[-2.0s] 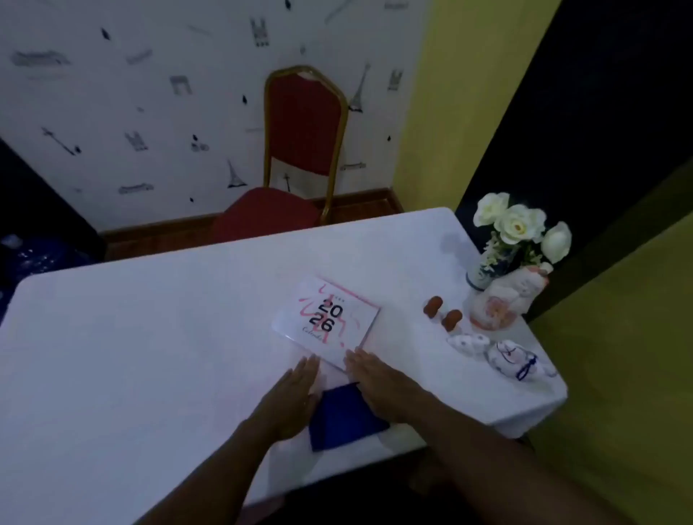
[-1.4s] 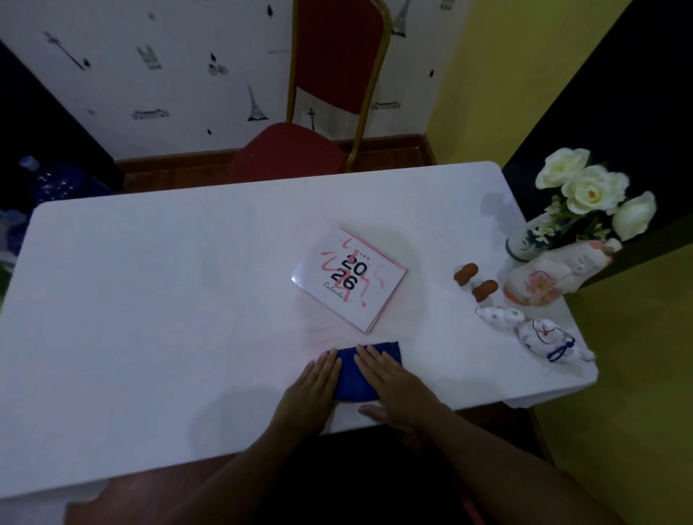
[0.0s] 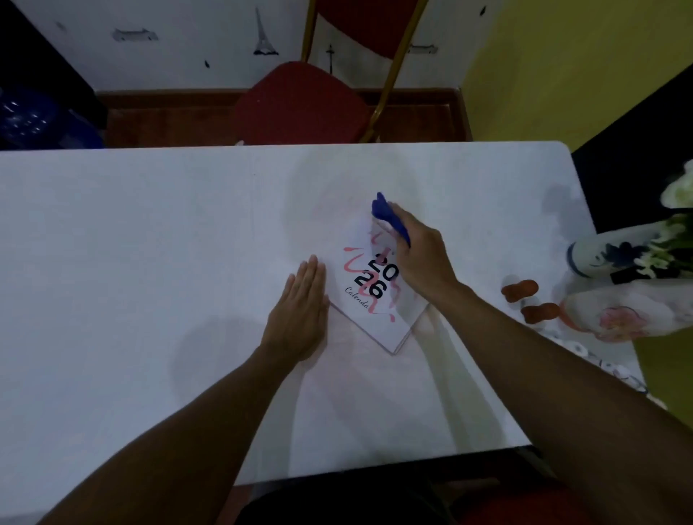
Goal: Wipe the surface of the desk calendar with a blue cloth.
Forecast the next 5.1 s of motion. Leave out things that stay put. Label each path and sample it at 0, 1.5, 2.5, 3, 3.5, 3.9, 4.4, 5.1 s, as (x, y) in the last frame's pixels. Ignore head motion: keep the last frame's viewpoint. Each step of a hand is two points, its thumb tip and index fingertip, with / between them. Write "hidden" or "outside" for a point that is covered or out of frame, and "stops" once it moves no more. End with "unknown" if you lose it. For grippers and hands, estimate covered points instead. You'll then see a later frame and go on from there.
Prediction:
folded blue cloth: (391, 219) (384, 281) (405, 272) (421, 285) (377, 265) (413, 271) (389, 281) (386, 328)
right hand: (399, 233)/(394, 204) (358, 303)/(357, 275) (375, 280)/(372, 255) (390, 292)/(394, 265) (350, 283)/(351, 253) (384, 281)/(383, 253) (364, 297)/(356, 272) (371, 342)/(353, 330)

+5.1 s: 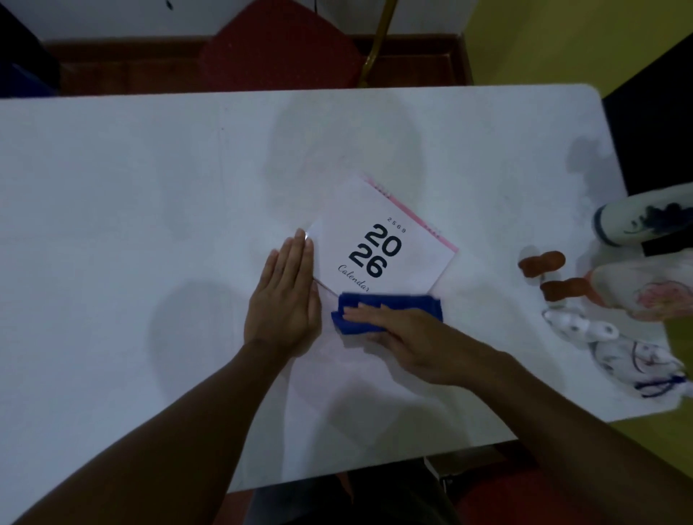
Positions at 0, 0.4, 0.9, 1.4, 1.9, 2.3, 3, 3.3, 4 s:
folded blue cloth: (388, 314) (387, 287) (360, 226) (376, 262) (393, 301) (384, 284) (421, 263) (382, 223) (409, 250)
right hand: (370, 331)/(348, 317) (391, 252)/(395, 219) (340, 233)/(341, 200) (357, 272)/(340, 240) (379, 317)/(351, 289) (356, 297)/(351, 259) (390, 261)/(397, 225) (353, 225)/(359, 188) (373, 248)/(380, 208)

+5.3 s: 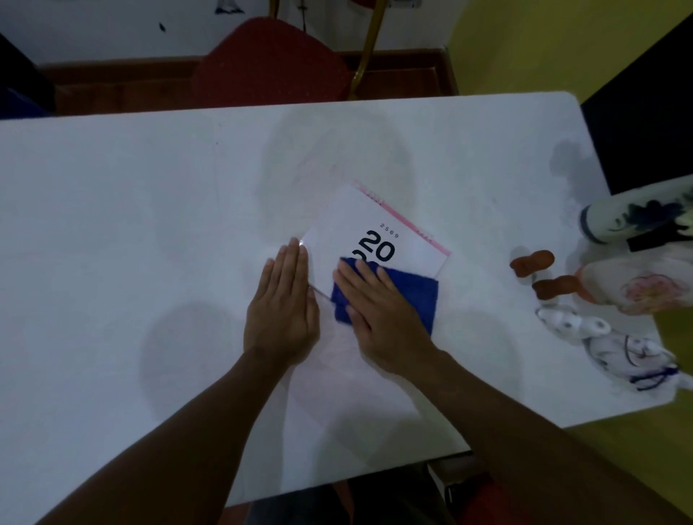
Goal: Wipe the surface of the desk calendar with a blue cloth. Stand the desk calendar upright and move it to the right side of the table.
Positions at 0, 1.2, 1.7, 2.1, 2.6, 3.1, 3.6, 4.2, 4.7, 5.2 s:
folded blue cloth: (386, 298) (389, 340) (389, 389) (383, 405) stops
white 2026 desk calendar: (371, 258) (371, 258) (371, 258) (371, 258) (371, 258) (372, 264) (371, 269) (391, 226) (386, 241) (382, 243)
left hand: (306, 290)/(296, 249) (357, 330)/(359, 291) (364, 432)/(370, 375) (349, 422)/(351, 373) (343, 329)/(341, 288) (327, 255)/(318, 221) (325, 242)/(307, 226) (323, 207)/(336, 214) (325, 260)/(330, 231) (311, 283)/(324, 246)
right hand: (353, 305)/(343, 271) (407, 320)/(396, 309) (430, 436)/(413, 402) (407, 430)/(396, 387) (416, 335)/(422, 301) (414, 305)/(420, 296) (426, 303)/(433, 276) (446, 266)/(472, 228) (442, 277)/(447, 244) (441, 291)/(428, 256)

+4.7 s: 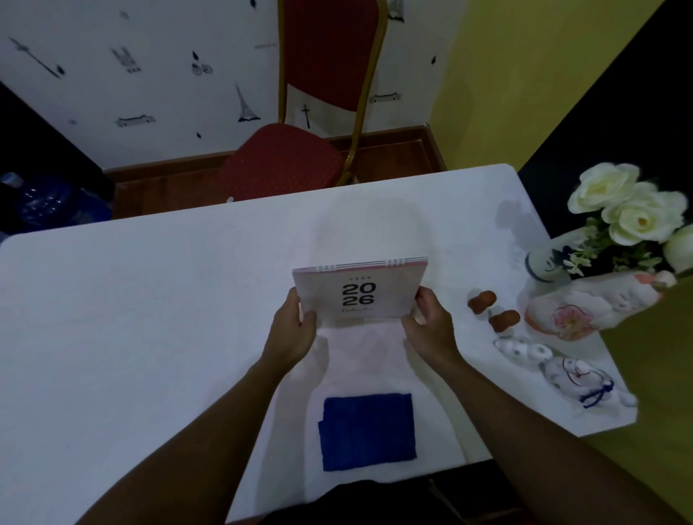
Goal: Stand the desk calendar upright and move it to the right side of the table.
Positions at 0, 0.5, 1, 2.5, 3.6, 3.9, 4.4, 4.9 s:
white 2026 desk calendar: (360, 291) (361, 293) (361, 298) (413, 257) (482, 247) (488, 249) (495, 254) (498, 256)
left hand: (309, 309)/(313, 286) (302, 328)/(313, 298) (301, 333)/(307, 294) (373, 279)/(366, 230) (428, 255)/(429, 217) (439, 256)/(442, 216) (446, 260)/(450, 219) (446, 258)/(428, 222)
right hand: (404, 318)/(405, 291) (409, 329)/(398, 301) (416, 334)/(403, 299) (457, 290)/(463, 244) (515, 291)/(527, 257) (517, 299)/(529, 265) (524, 309)/(535, 273) (531, 315)/(532, 285)

